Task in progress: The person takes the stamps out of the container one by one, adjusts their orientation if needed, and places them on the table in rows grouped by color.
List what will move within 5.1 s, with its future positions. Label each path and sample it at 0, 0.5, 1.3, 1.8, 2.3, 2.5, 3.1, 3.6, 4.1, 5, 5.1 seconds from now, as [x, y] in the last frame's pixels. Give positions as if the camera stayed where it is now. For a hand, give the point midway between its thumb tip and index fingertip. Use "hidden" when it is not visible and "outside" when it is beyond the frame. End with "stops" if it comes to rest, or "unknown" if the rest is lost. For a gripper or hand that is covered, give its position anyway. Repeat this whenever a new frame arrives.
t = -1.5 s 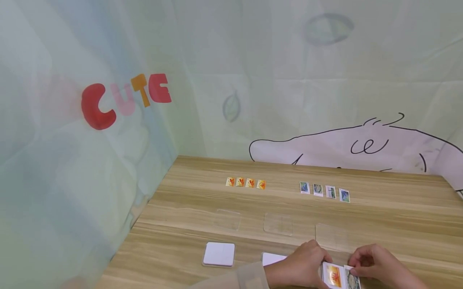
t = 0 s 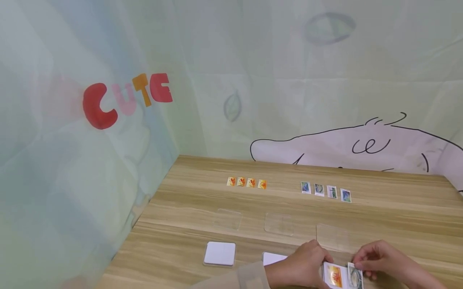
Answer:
gray-green stamp with oval picture: [355, 277] [356, 276] [356, 275] [358, 273] [359, 270] [360, 268] [362, 263] [364, 256] [365, 250] [367, 242] [367, 240]
right hand: [344, 263] [345, 262] [345, 261] [347, 260] [349, 257] [351, 256] [352, 250] [355, 245] [356, 239] [359, 231] [359, 230]

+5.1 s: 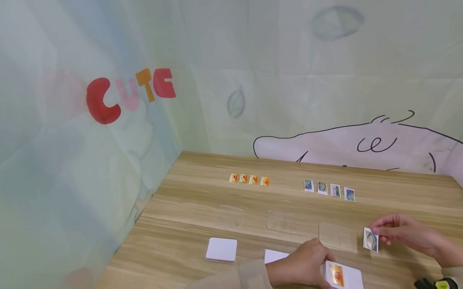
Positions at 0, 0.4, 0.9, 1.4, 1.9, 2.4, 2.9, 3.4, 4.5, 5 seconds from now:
gray-green stamp with oval picture: [370, 240] [371, 233] [371, 227] [372, 221] [375, 217] [375, 214] [374, 209] [374, 205] [368, 199] [367, 199]
right hand: [362, 229] [362, 224] [362, 217] [364, 212] [366, 209] [366, 207] [365, 201] [365, 198] [358, 193] [356, 193]

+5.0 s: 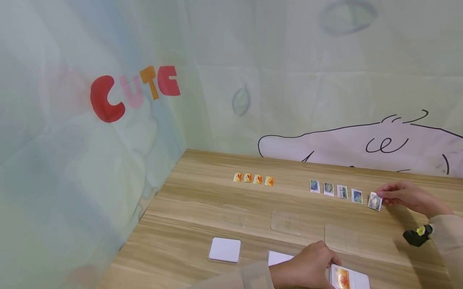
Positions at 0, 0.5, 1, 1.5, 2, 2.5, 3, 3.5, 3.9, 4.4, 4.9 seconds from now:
right hand: [364, 195] [363, 193] [361, 192] [360, 192] [359, 193] [359, 191] [362, 190] [363, 193] [364, 195] [365, 199] [365, 206]

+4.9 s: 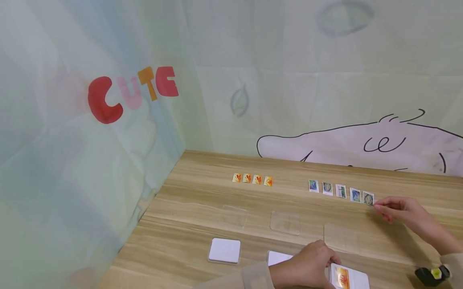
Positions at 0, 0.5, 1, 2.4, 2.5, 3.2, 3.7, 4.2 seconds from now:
right hand: [364, 206] [361, 211] [360, 217] [349, 237] [349, 238] [343, 245] [342, 249] [340, 253]

